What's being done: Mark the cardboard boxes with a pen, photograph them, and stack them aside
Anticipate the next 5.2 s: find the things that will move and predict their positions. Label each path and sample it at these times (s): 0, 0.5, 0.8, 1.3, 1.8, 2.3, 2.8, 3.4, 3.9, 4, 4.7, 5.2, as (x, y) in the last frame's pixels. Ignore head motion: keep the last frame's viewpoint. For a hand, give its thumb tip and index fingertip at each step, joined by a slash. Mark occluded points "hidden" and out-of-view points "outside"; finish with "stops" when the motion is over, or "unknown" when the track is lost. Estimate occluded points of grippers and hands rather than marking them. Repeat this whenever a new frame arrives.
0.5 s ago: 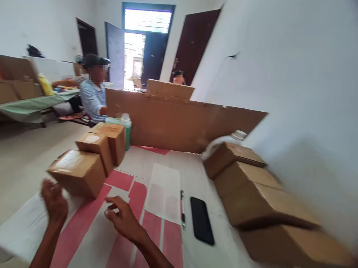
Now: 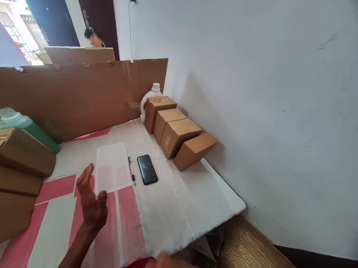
flat cardboard box with black ring and print: (195, 150) (198, 149) (164, 164) (91, 182) (93, 183) (95, 174) (96, 173) (104, 202) (105, 209) (104, 210) (104, 206) (106, 205)
pen: (131, 170) (131, 170) (131, 170) (131, 170) (131, 170) (131, 170) (131, 170) (131, 170) (130, 173) (130, 170) (106, 173) (109, 174)
left hand: (104, 193)/(93, 168) (196, 164)/(179, 150) (144, 196)/(130, 170) (67, 212)/(65, 197) (85, 195)/(78, 178) (80, 178)/(86, 166) (86, 168)/(89, 159) (89, 188)/(90, 182) (85, 200)/(87, 185) (83, 203)/(86, 187) (87, 202)/(85, 188) (89, 201)/(86, 188)

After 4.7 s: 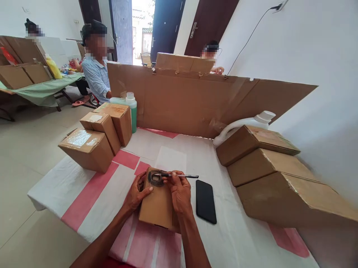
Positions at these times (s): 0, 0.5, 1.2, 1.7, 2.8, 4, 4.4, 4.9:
flat cardboard box with black ring and print: (159, 200) (159, 200) (159, 199) (164, 199) (165, 202) (74, 189) (74, 169) (99, 187)
pen: (178, 176) (178, 177) (187, 168) (183, 169) (182, 172) stops
left hand: (152, 188)/(148, 172) (151, 187)/(147, 172) (152, 187)/(148, 172) (152, 187)/(148, 173) (146, 179)/(149, 176) unknown
right hand: (174, 172)/(173, 174) (170, 174)/(168, 177) (183, 164)/(180, 168) (180, 171)/(184, 175) (196, 204)/(179, 196) (100, 200)/(101, 183) (96, 187)/(97, 174) (95, 190)/(107, 172)

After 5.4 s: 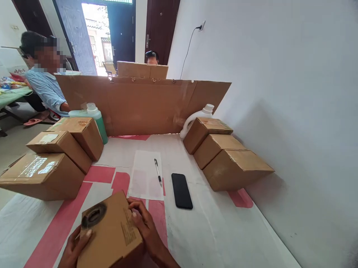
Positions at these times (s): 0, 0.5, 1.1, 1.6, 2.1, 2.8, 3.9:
flat cardboard box with black ring and print: (109, 232) (146, 212) (141, 214) hidden hidden (151, 209) (143, 212)
black smartphone: (181, 191) (181, 187) (170, 204) (129, 215) (131, 212) (133, 212) (185, 189)
left hand: (94, 226)/(93, 216) (132, 210)/(128, 192) (130, 215)/(129, 192) unknown
right hand: (136, 208)/(131, 206) (174, 193)/(185, 189) (178, 199)/(160, 196) (139, 203)/(121, 208) (140, 201)/(123, 203) (144, 201)/(126, 205) (194, 185)/(179, 181)

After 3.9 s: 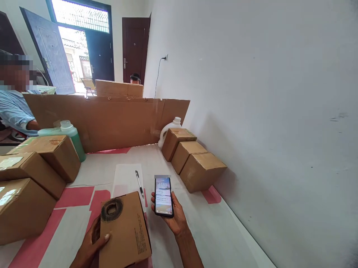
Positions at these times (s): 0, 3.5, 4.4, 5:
flat cardboard box with black ring and print: (124, 230) hidden outside outside
cardboard box with scribbled corner: (202, 172) (217, 193) (137, 205) (116, 198)
left hand: (108, 229)/(107, 213) (195, 185)/(195, 181) (106, 223)/(104, 206) (96, 219)/(91, 207)
right hand: (170, 190)/(158, 190) (237, 214)/(225, 203) (146, 225)/(147, 212) (142, 207)/(138, 199)

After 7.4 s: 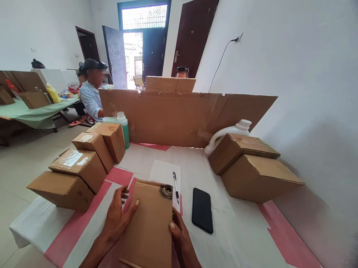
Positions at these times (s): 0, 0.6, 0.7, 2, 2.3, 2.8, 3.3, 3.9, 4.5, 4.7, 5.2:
cardboard box with scribbled corner: (148, 226) (152, 230) (146, 228) (148, 250) (149, 251) (151, 234) (148, 247) (148, 245) (144, 251) stops
pen: (176, 187) (176, 187) (176, 187) (196, 199) (189, 196) (187, 190) (181, 189) stops
black smartphone: (202, 210) (202, 210) (202, 210) (202, 210) (202, 210) (202, 210) (199, 205) (190, 238) (173, 235) (176, 231) (179, 234)
left hand: (137, 200)/(131, 187) (155, 203)/(146, 197) (153, 203)/(141, 199) (151, 205)/(150, 203) stops
right hand: (173, 222)/(168, 207) (166, 215)/(166, 200) (158, 218)/(164, 200) (185, 193)/(183, 199) (176, 200)/(178, 208) (179, 198)/(182, 201) (193, 204)/(203, 207) (207, 230)/(176, 223) (187, 224)/(164, 219) (190, 223)/(169, 215) (190, 222)/(172, 215)

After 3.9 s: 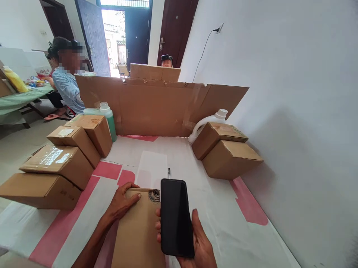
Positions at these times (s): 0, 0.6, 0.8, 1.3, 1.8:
cardboard box with scribbled corner: (139, 229) (135, 236) (136, 237) (138, 237) (140, 234)
black smartphone: (176, 217) (157, 215) (160, 211) (167, 212) (190, 196)
right hand: (190, 208)/(164, 207) (173, 206)/(153, 204) (176, 204)/(157, 201) (176, 204)/(160, 200) (196, 185)/(183, 191)

